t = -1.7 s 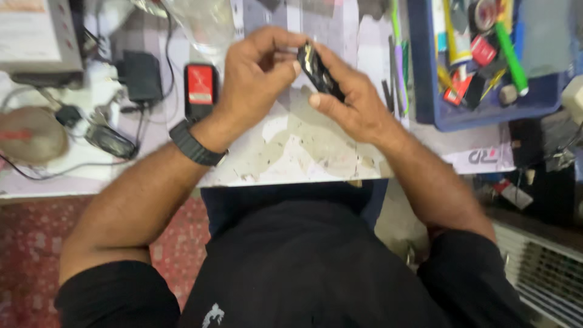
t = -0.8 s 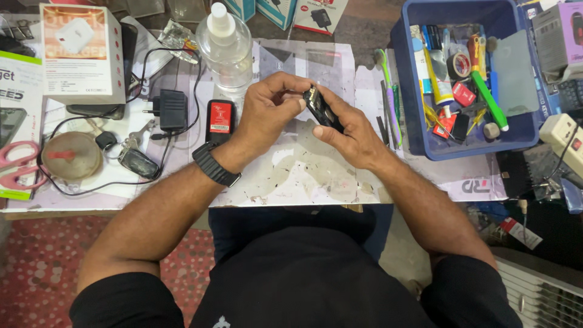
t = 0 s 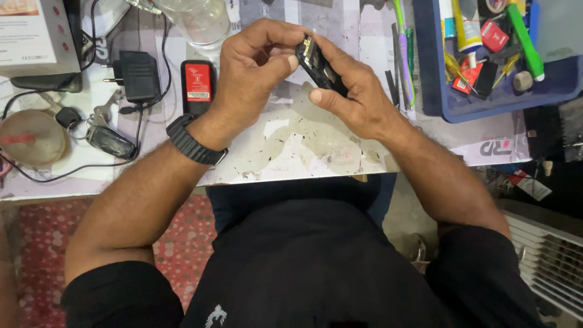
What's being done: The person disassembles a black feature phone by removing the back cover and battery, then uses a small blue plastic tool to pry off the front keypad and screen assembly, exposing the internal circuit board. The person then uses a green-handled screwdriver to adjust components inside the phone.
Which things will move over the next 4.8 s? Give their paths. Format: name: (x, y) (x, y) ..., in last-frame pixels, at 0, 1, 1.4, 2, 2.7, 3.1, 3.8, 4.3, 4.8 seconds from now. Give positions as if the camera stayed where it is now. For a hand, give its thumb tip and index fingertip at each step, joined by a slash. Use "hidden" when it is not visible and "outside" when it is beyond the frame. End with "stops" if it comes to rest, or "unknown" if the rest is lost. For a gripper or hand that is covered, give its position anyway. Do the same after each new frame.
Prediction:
left hand: (292, 61)/(298, 40) (292, 64)/(299, 49) (295, 65)/(300, 48) (292, 63)/(296, 51) (292, 66)/(296, 52) (295, 64)/(293, 47) (299, 65)/(299, 42) (302, 69)/(297, 42) (307, 79)/(297, 36)
right hand: (311, 97)/(315, 36) (312, 100)/(312, 44) (314, 100)/(312, 43) (311, 99)/(313, 43) (308, 100)/(314, 42) (306, 104)/(311, 39) (312, 103)/(316, 35) (308, 106)/(310, 35) (324, 85)/(309, 41)

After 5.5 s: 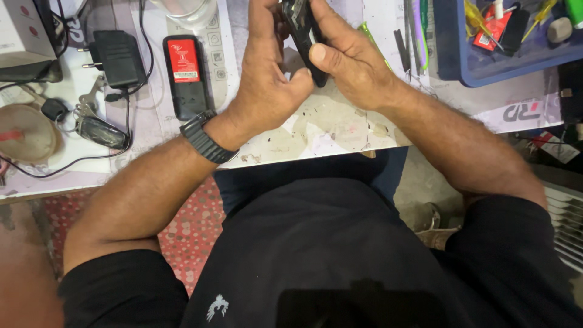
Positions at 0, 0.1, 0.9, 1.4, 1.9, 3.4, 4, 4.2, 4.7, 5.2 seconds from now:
black feature phone: (304, 38) (305, 34) (308, 32) (321, 38) (326, 45) (323, 54) (305, 44) (305, 42) (302, 40) (303, 30)
left hand: (307, 65)/(288, 0) (307, 67)/outside (275, 31)/(285, 8) (283, 48)/(292, 22) (287, 57)/(294, 35) (283, 53)/(282, 28) (265, 20)/(276, 7) (265, 27)/(276, 8) (267, 33)/(276, 7) (273, 21)/outside
right hand: (315, 51)/outside (315, 49)/outside (307, 71)/outside (320, 75)/(307, 3) (324, 82)/(317, 21) (323, 90)/(316, 35) (310, 78)/outside (308, 76)/outside (305, 73)/(295, 2) (301, 65)/outside

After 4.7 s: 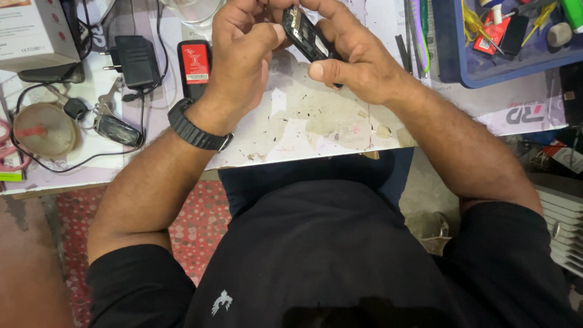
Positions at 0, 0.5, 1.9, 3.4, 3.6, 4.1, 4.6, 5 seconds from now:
black feature phone: (310, 40) (310, 30) (321, 3) (318, 19) (315, 19) (311, 17) (303, 36) (298, 41)
left hand: (276, 33)/(285, 8) (282, 22)/outside (318, 44)/outside (313, 63)/outside (312, 67)/outside (311, 52)/outside (303, 46)/(298, 4) (277, 35)/(288, 23)
right hand: (311, 71)/(303, 5) (308, 64)/outside (315, 9)/outside (324, 2)/outside (324, 5)/outside (316, 16)/outside (310, 21)/outside (321, 20)/(325, 22)

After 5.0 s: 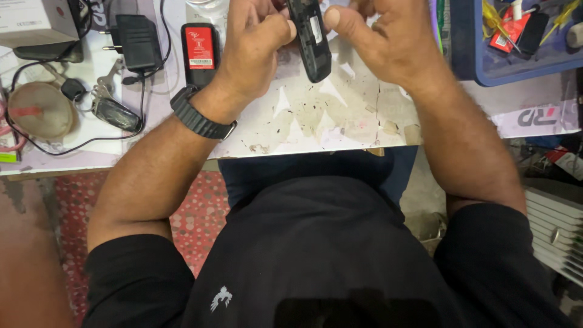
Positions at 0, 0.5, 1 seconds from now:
black feature phone: (310, 36) (320, 55) (317, 54)
left hand: (288, 29)/(300, 17) (303, 45)/(326, 30) (313, 47)/(322, 23)
right hand: (335, 16)/(338, 18) (331, 58)/(327, 18) (313, 38)/(318, 28)

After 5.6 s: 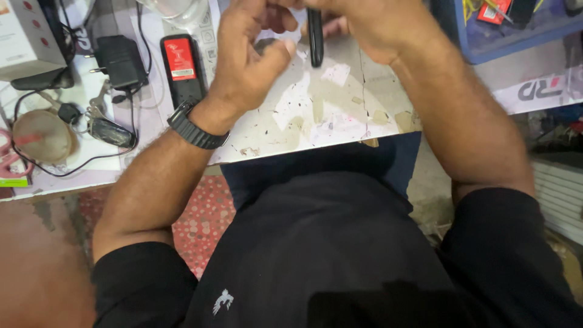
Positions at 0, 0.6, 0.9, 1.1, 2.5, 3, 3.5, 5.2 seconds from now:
black feature phone: (315, 33) (296, 37) (295, 32) (302, 37) (303, 45) (309, 42) (304, 57) (301, 50)
left hand: (291, 38)/(294, 13) (278, 33)/outside (276, 32)/outside (285, 46)/(273, 9) (297, 50)/(269, 7) (293, 30)/(280, 4) (297, 74)/(293, 47) (295, 79)/(315, 33)
right hand: outside (289, 56)/outside (289, 59)/outside (304, 61)/(293, 2) (302, 57)/(289, 9) (298, 55)/(290, 7) (307, 84)/(300, 48) outside

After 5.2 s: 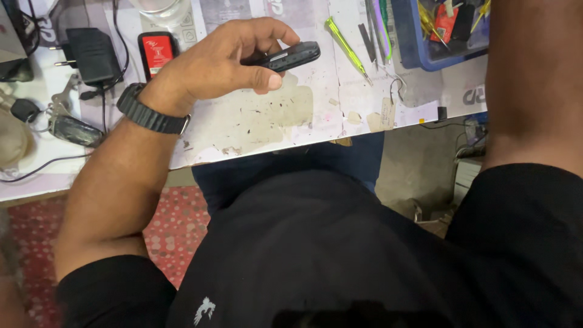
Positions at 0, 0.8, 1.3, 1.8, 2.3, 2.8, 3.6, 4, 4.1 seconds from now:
black feature phone: (285, 58) (273, 54) (270, 53) (269, 36) (267, 37) (262, 40) (259, 37) stops
small blue plastic pry tool: hidden (301, 41) (288, 45) (293, 15) (297, 3) (292, 1) (289, 4) (283, 16) (283, 17)
left hand: (280, 86)/(298, 45) (286, 68)/(291, 45) (292, 67)/(283, 45) (298, 59)/(292, 43) (266, 22)/(293, 35) outside/(280, 42) outside/(276, 28) outside/(267, 20) outside/(267, 20)
right hand: (421, 16)/outside (301, 42)/(306, 27) (294, 44)/(295, 31) (295, 20)/outside (297, 7)/outside (290, 7)/outside (289, 9)/outside (283, 20)/(291, 11) (282, 20)/(290, 11)

